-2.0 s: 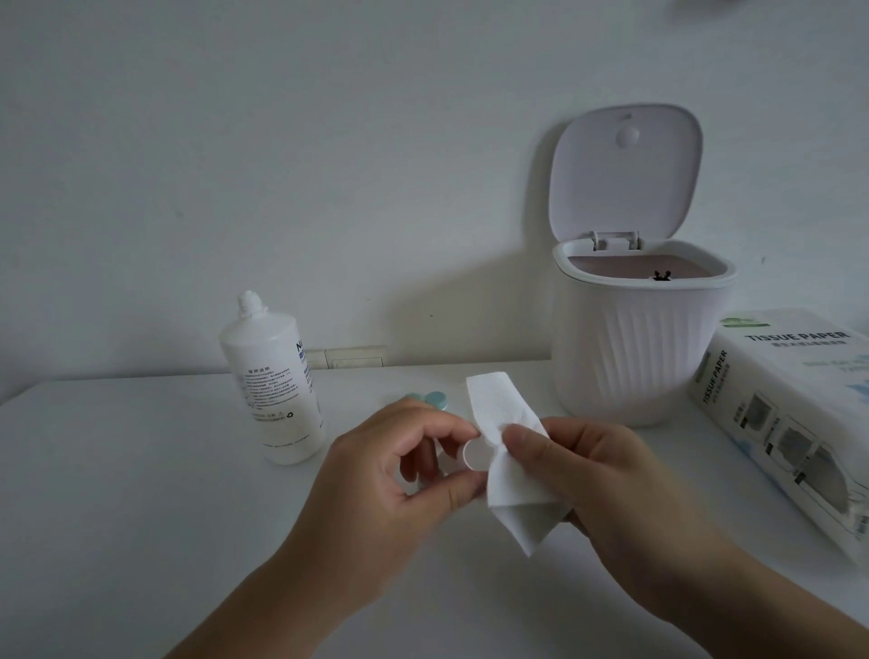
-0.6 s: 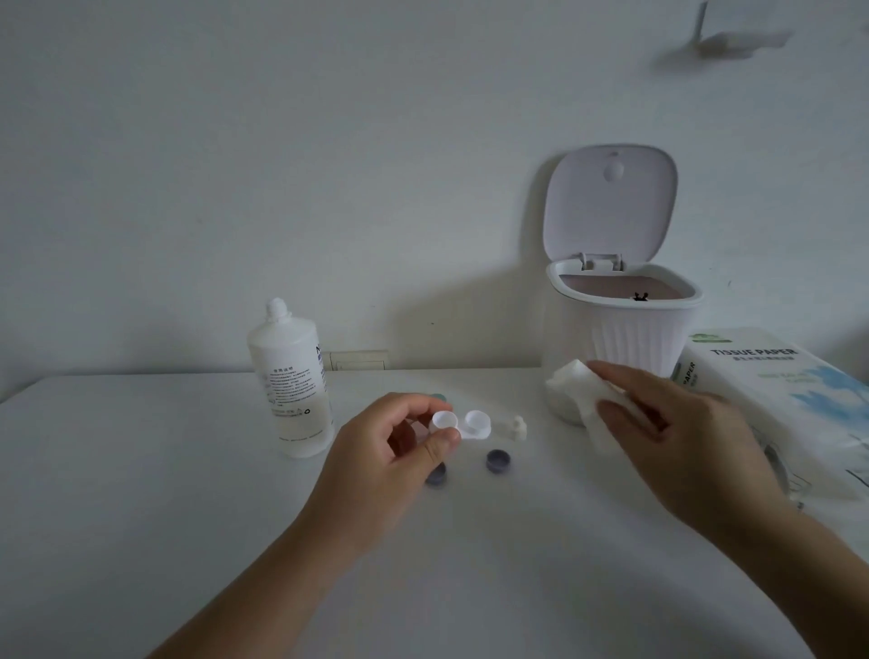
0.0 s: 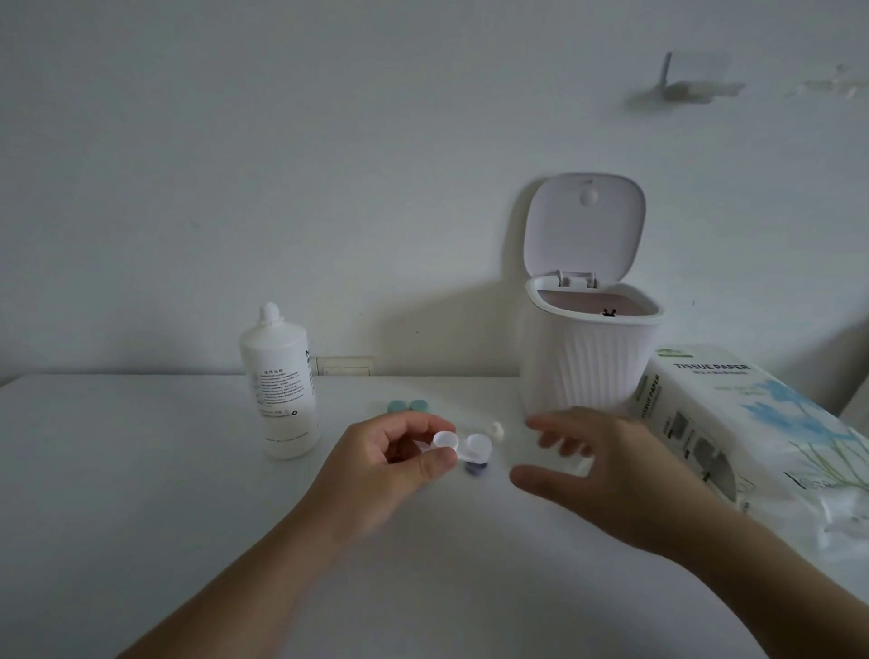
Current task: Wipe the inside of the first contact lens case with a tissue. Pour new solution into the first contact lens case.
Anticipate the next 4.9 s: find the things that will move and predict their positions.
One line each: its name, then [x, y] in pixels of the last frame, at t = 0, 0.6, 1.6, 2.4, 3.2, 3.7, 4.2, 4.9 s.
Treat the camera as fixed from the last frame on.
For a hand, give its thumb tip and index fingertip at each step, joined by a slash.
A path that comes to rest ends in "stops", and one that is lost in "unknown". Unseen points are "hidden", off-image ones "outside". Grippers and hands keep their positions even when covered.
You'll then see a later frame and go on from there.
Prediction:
white contact lens case: [462, 446] [461, 439] [478, 442] [479, 434] [479, 443] [472, 455] stops
folded white tissue: [598, 438] [649, 488] stops
white lens solution bottle: [280, 386] [280, 386] [282, 386] [382, 397] [374, 420] [379, 421] [374, 416] [370, 412]
left hand: [454, 452]/[455, 428] [449, 442]/[447, 425] [308, 397]/[264, 351] [404, 447]/[378, 355] [376, 462]/[377, 389] [372, 453]/[380, 387] [361, 447]/[377, 383] [350, 439]/[372, 380]
right hand: [516, 476]/[513, 419] [468, 457]/[460, 433] [484, 453]/[478, 444] [493, 453]/[477, 427] [495, 461]/[481, 427] [480, 471]/[476, 448] stops

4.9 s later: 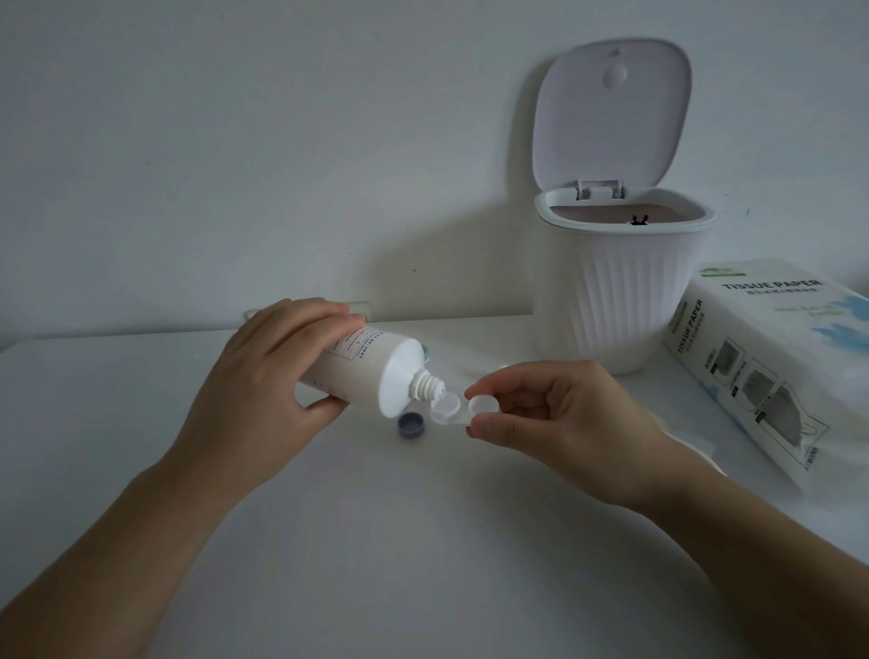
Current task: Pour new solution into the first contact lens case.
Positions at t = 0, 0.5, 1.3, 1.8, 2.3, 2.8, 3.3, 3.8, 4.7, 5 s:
left hand: [334, 392]/[350, 323] [331, 385]/[348, 321] [328, 380]/[350, 318] [325, 381]/[350, 321] [326, 378]/[350, 321] stops

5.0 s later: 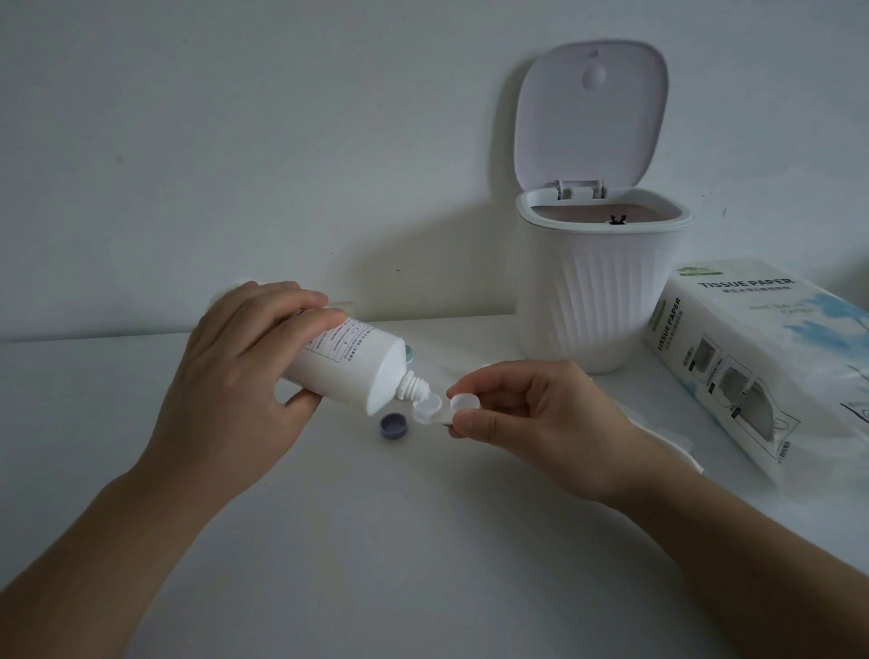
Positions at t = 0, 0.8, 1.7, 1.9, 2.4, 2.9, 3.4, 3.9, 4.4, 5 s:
white contact lens case: [445, 409] [447, 404] [460, 467] [466, 478] [467, 480] [454, 476] [445, 468] [446, 468] [459, 408] [460, 420]
white lens solution bottle: [330, 355] [309, 343] [280, 347] [279, 347] [288, 339] [299, 338] [293, 341] [297, 339] [315, 342] [342, 371]
left hand: [306, 373]/[327, 314] [337, 386]/[305, 308] [292, 362]/[287, 325] [291, 363]/[290, 327] [286, 364]/[273, 312] [334, 369]/[291, 323] [336, 373]/[285, 315] [333, 375]/[300, 323] [336, 403]/[308, 322] [339, 420]/[336, 338]
right hand: [454, 419]/[446, 398] [458, 417]/[449, 392] [472, 466]/[456, 441] [479, 474]/[458, 451] [486, 486]/[504, 478] [441, 523]/[480, 471] [450, 491]/[463, 467] [447, 487]/[451, 462] [469, 418]/[459, 397] [473, 436]/[459, 414]

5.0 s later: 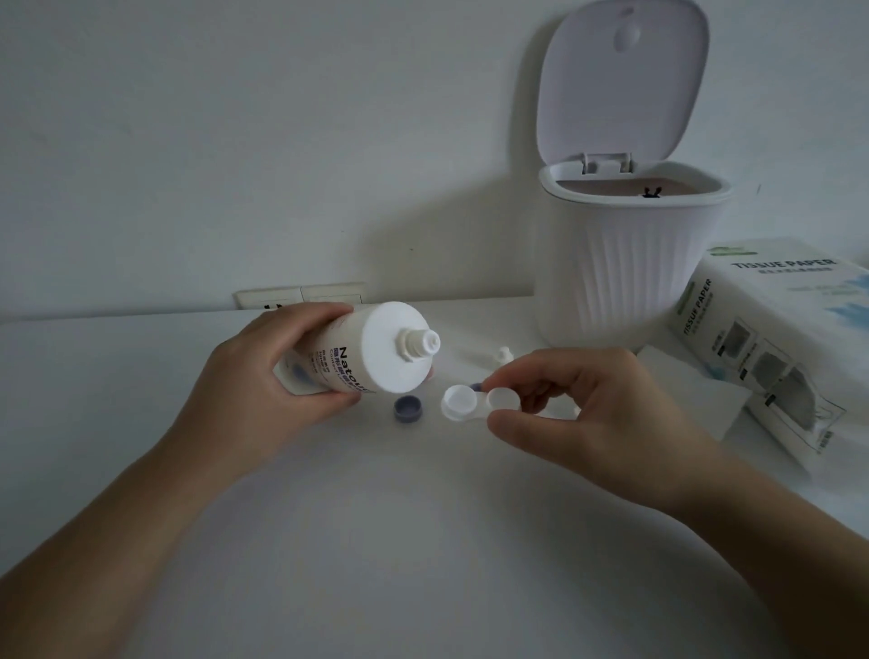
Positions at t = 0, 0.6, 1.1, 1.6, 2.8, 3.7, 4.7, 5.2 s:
white contact lens case: [481, 404] [485, 393] [482, 401] [478, 411] [475, 419] stops
left hand: [352, 402]/[349, 318] [348, 400]/[350, 318] [342, 397]/[353, 318] [335, 396]/[352, 321] [322, 385]/[348, 316] [324, 379]/[350, 312] [315, 375]/[347, 309] [314, 374]/[349, 309]

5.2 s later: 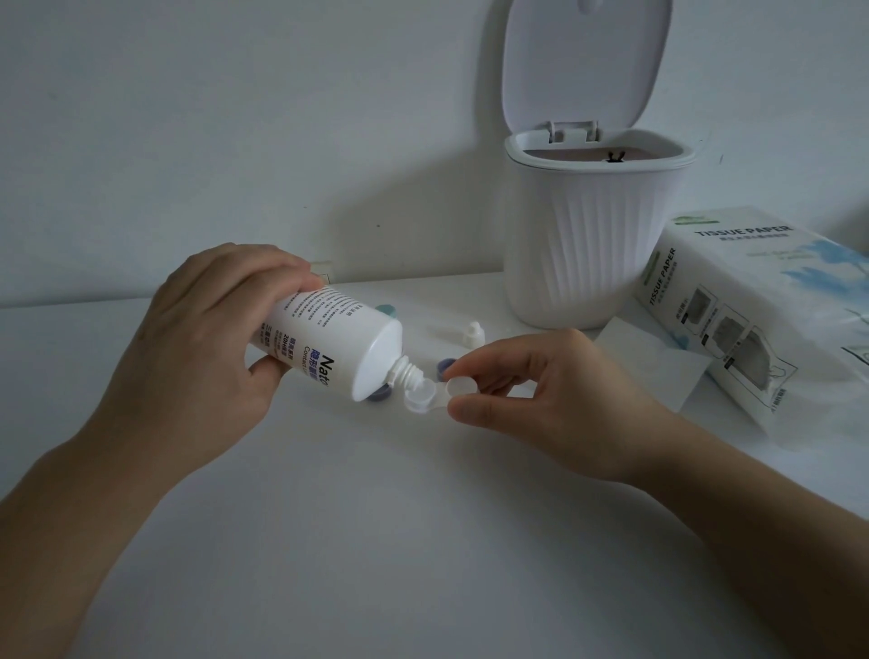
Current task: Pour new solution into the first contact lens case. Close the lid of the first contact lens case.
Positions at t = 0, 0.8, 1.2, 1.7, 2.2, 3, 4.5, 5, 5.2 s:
white lens solution bottle: [316, 334] [317, 334] [317, 334] [317, 334] [316, 329] [315, 335] [249, 283] stops
left hand: [276, 355]/[309, 285] [277, 358]/[309, 286] [279, 359]/[311, 288] [284, 360]/[308, 286] [298, 368]/[306, 286] [290, 362]/[310, 286] [252, 289]/[187, 211] [429, 417]/[427, 356] [425, 411]/[426, 379]

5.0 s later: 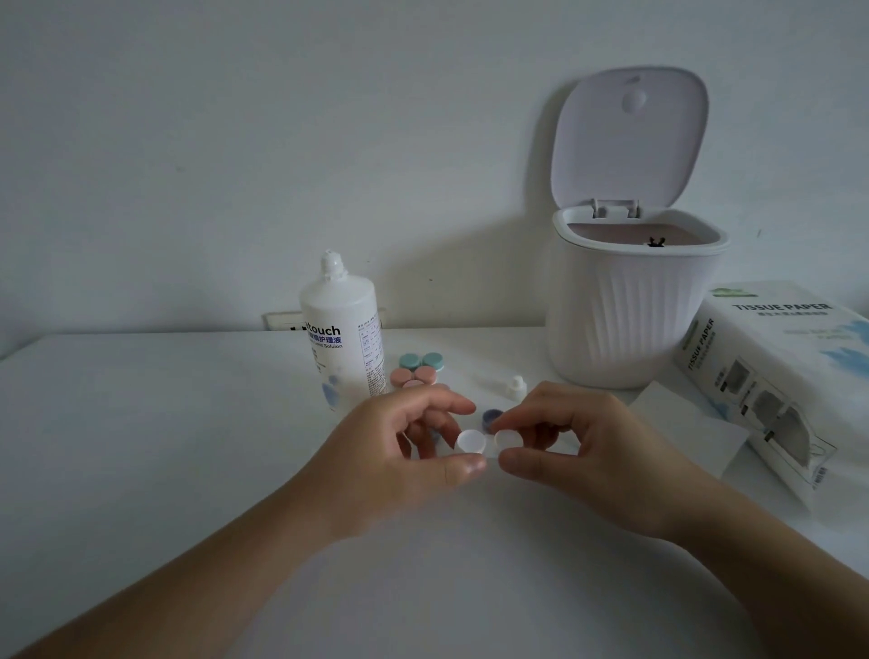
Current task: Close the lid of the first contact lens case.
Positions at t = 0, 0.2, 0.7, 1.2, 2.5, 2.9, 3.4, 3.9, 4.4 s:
white contact lens case: [489, 443] [487, 443] [464, 432] [466, 438] [459, 430] stops
purple lens case cap: [493, 419] [493, 419] [493, 419] [499, 414] [476, 425] stops
left hand: [482, 467]/[480, 409] [479, 461]/[478, 430] [456, 448]/[454, 431] [452, 449]/[454, 436] [449, 443]/[453, 418] [453, 449]/[460, 423] [454, 446]/[456, 419] stops
right hand: [503, 459]/[489, 429] [500, 461]/[486, 428] [491, 426]/[502, 406] [484, 420]/[494, 417] [478, 439]/[458, 402] [478, 445]/[463, 419] [482, 441]/[462, 405] [467, 451]/[477, 421] [468, 471]/[463, 403]

